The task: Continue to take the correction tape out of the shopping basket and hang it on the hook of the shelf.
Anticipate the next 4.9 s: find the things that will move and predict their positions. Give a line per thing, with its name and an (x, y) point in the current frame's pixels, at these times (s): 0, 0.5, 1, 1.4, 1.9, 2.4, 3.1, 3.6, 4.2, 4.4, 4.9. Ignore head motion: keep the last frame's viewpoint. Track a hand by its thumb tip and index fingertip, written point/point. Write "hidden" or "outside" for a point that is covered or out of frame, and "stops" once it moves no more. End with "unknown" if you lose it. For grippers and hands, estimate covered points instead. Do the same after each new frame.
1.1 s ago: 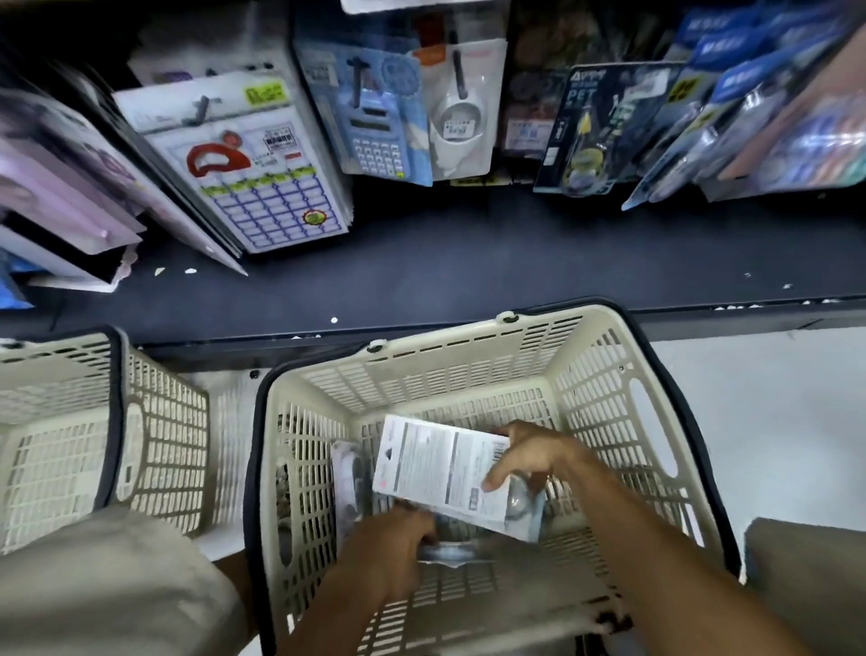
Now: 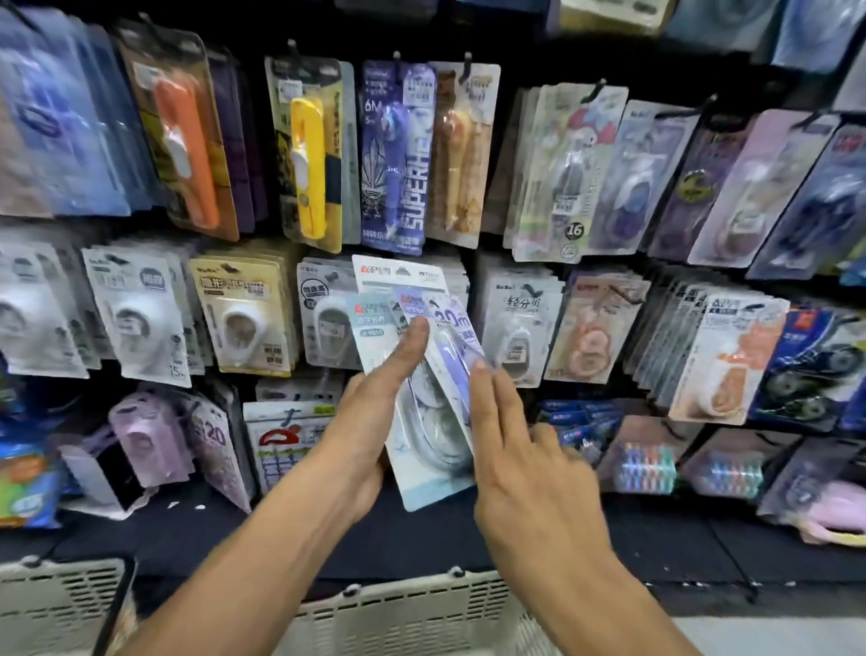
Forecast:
purple correction tape pack: (457, 372) (505, 375) (662, 361) (620, 331) hidden hidden hidden hidden hidden hidden hidden
light blue correction tape pack: (410, 403) (422, 394) (459, 400) (471, 406) (632, 362) (630, 348) (588, 337) hidden hidden hidden hidden
pink correction tape pack: (405, 318) (415, 296) (428, 305) (437, 316) (413, 347) (423, 356) (622, 359) (598, 345) (606, 345) stops
left hand: (442, 335)/(455, 349) (481, 389)/(461, 356) (493, 386)/(478, 359) (503, 398)/(488, 375) (454, 372)/(453, 356) (460, 382)/(453, 355) (463, 392)/(462, 331) (456, 386)/(449, 334) outside outside outside
right hand: (508, 493)/(490, 384) (530, 412)/(533, 401) (689, 383)/(704, 379) (548, 415)/(566, 394) (654, 385)/(661, 379) (665, 377)/(682, 379) (682, 417)/(671, 402) (646, 406)/(638, 401) outside outside outside

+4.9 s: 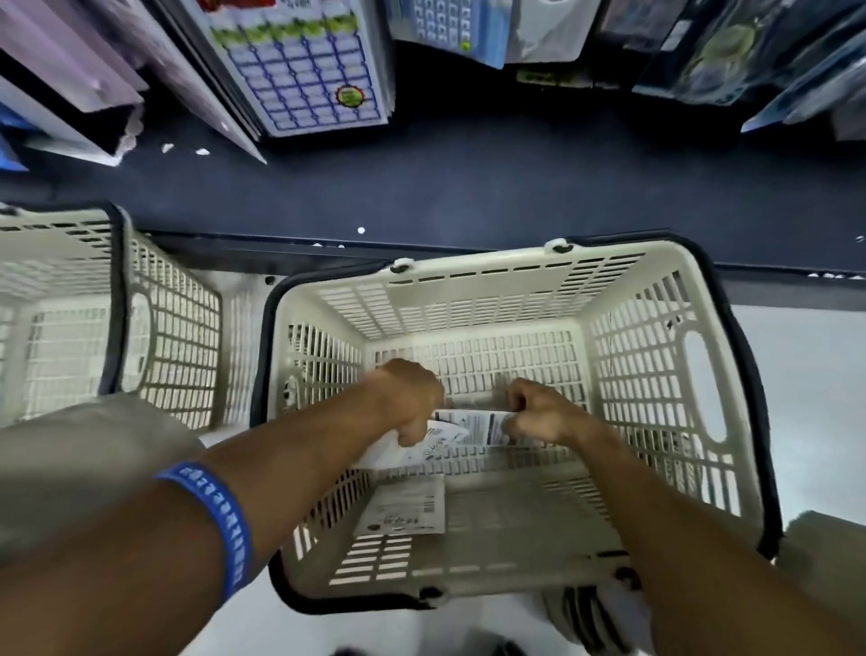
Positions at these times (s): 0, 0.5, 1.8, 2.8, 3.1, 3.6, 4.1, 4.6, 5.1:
light blue correction tape pack: (480, 427) (444, 452) hidden hidden hidden hidden hidden hidden hidden
left hand: (407, 435)/(409, 421) (408, 523)/(422, 489) unknown
right hand: (510, 432)/(510, 413) (478, 454)/(471, 439) unknown

